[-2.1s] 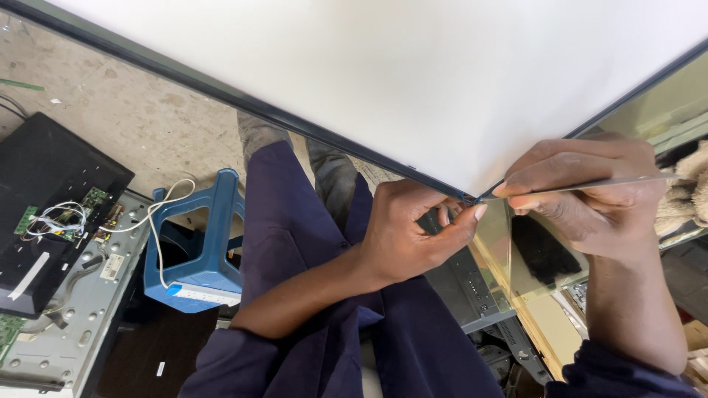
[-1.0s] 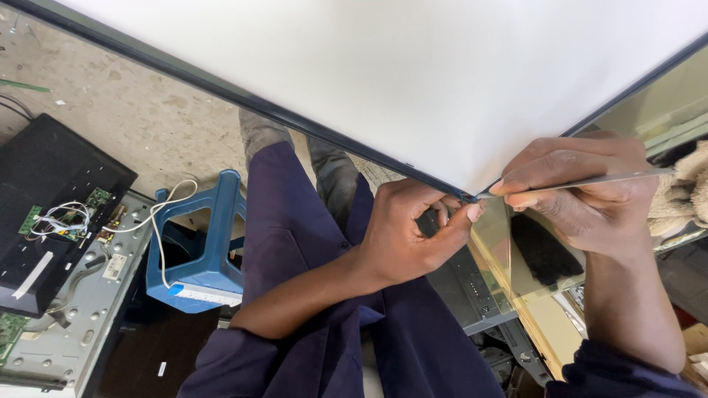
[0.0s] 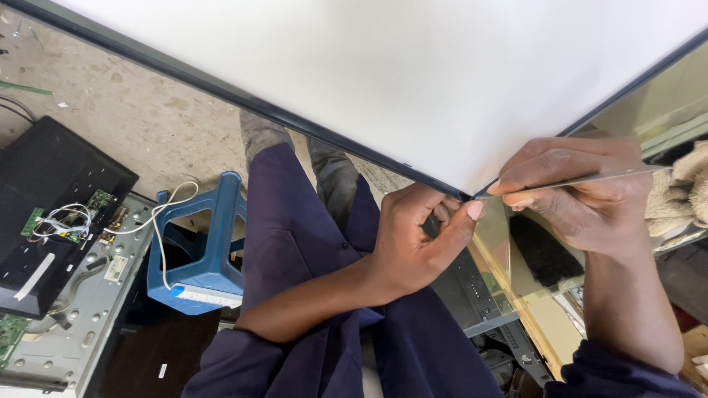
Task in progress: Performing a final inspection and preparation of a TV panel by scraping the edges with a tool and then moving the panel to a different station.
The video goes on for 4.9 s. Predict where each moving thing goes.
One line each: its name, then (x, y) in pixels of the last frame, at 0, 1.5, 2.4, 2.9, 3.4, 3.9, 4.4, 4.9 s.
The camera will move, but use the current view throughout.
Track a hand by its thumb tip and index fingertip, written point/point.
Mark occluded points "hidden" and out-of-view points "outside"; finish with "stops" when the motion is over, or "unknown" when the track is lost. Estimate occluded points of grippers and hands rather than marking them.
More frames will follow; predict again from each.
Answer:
thin metal scraper blade: (575, 182) (497, 179) (465, 185) (458, 193) (462, 186) stops
white backlight panel with black frame: (409, 61) (440, 46) (438, 41) (434, 41) (434, 42) (435, 40) (427, 37) (418, 34)
left hand: (478, 206)/(463, 226) (483, 202)/(447, 230) (479, 199)/(437, 234) (478, 207)/(437, 234) (475, 208)/(424, 237) (475, 206)/(417, 232) (479, 207)/(422, 228) (479, 206)/(424, 229)
right hand: (522, 197)/(523, 208) (490, 200)/(503, 179) (491, 197)/(537, 214) (510, 196)/(534, 199) (490, 200)/(535, 190) (488, 201)/(538, 187) (488, 195)/(537, 184) (492, 191)/(536, 186)

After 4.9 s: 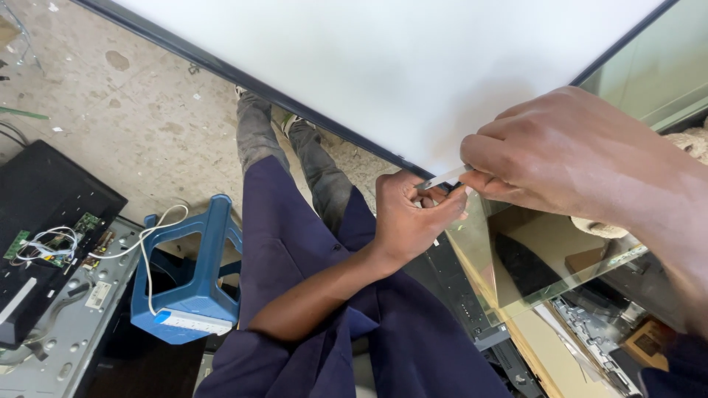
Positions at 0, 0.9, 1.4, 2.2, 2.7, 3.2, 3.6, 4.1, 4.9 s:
thin metal scraper blade: (448, 176) (491, 255) (441, 197) (565, 235) (702, 259) hidden hidden hidden hidden
white backlight panel with black frame: (409, 55) hidden hidden outside outside stops
left hand: (467, 192)/(421, 214) outside/(68, 215) unknown
right hand: (477, 182)/(513, 174) (485, 257)/(460, 236) (444, 197)/(442, 169) (592, 239)/(577, 200) outside/(696, 212) unknown

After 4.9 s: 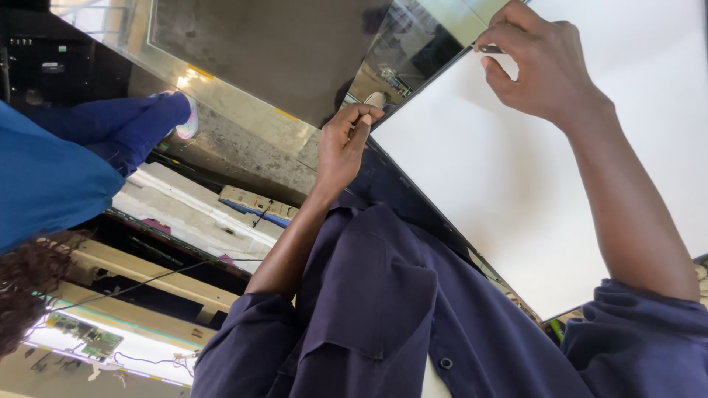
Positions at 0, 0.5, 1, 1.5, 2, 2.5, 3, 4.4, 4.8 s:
thin metal scraper blade: (490, 49) (458, 74) (456, 91) (464, 122) (583, 49) (488, 107) (473, 129) (595, 115) (432, 225)
white backlight panel with black frame: (564, 144) (569, 144) (570, 145) (557, 146) (555, 151) (567, 162) (557, 169) (570, 174) (566, 167)
left hand: (367, 117)/(381, 116) (371, 127)/(380, 121) (372, 122)/(384, 119) (433, 71)/(446, 63) (477, 54)/(482, 37) (496, 48)/(488, 53) outside outside outside
right hand: (489, 58)/(481, 48) (458, 76)/(458, 73) (457, 75)/(450, 78) (476, 95)/(455, 80) (601, 50)/outside (514, 97)/(499, 57) (502, 116)/(480, 78) (606, 124)/(632, 78) (445, 206)/(431, 184)

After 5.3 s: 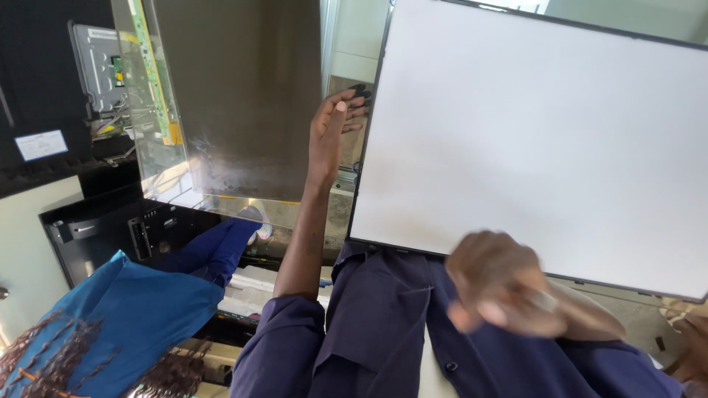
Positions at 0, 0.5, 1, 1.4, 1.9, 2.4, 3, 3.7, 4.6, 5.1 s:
thin metal scraper blade: (539, 298) hidden hidden hidden (686, 259) (706, 244) outside stops
white backlight panel with black frame: (542, 144) (542, 144) (588, 193) (611, 243) (557, 156) (496, 116) (456, 104) stops
left hand: (339, 105)/(354, 93) (329, 154)/(340, 138) (392, 230)/(385, 207) (487, 313)/(492, 310) (476, 274)/(480, 264) (457, 256)/(457, 246) (581, 313)/(597, 313) outside outside outside
right hand: (458, 279)/(424, 274) (514, 365)/(475, 370) outside outside (705, 291)/(689, 283) outside outside outside outside outside

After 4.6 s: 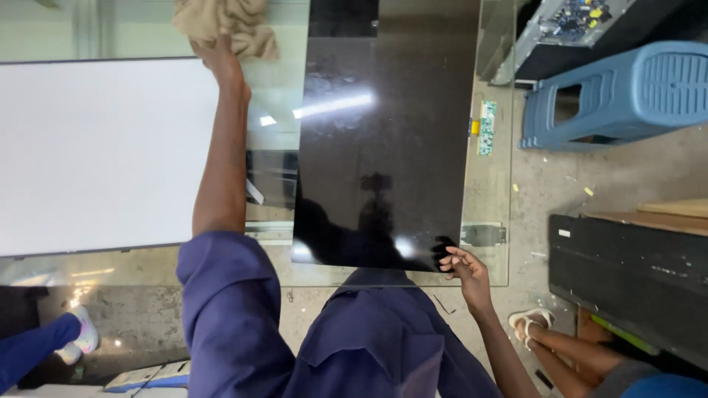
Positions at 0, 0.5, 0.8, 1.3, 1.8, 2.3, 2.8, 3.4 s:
beige towel: (225, 24) (271, 47) hidden hidden hidden hidden hidden hidden
glossy black LCD panel with small circuit board: (385, 127) (386, 138) (398, 145) (397, 148) (389, 131) (410, 131) (435, 131) (445, 129)
left hand: (221, 33)/(195, 41) (439, 230)/(436, 209) (492, 250)/(469, 231) (500, 243)/(470, 232) (510, 232)/(473, 225) (532, 222)/(493, 220) (552, 220)/(513, 220) (549, 225)/(519, 222)
right hand: (452, 257)/(445, 250) (506, 228)/(496, 219) (564, 227)/(551, 219) (557, 119)/(543, 107) (525, 56)/(488, 51) (537, 53)/(503, 49) (545, 50)/(519, 49) (549, 49)/(530, 51)

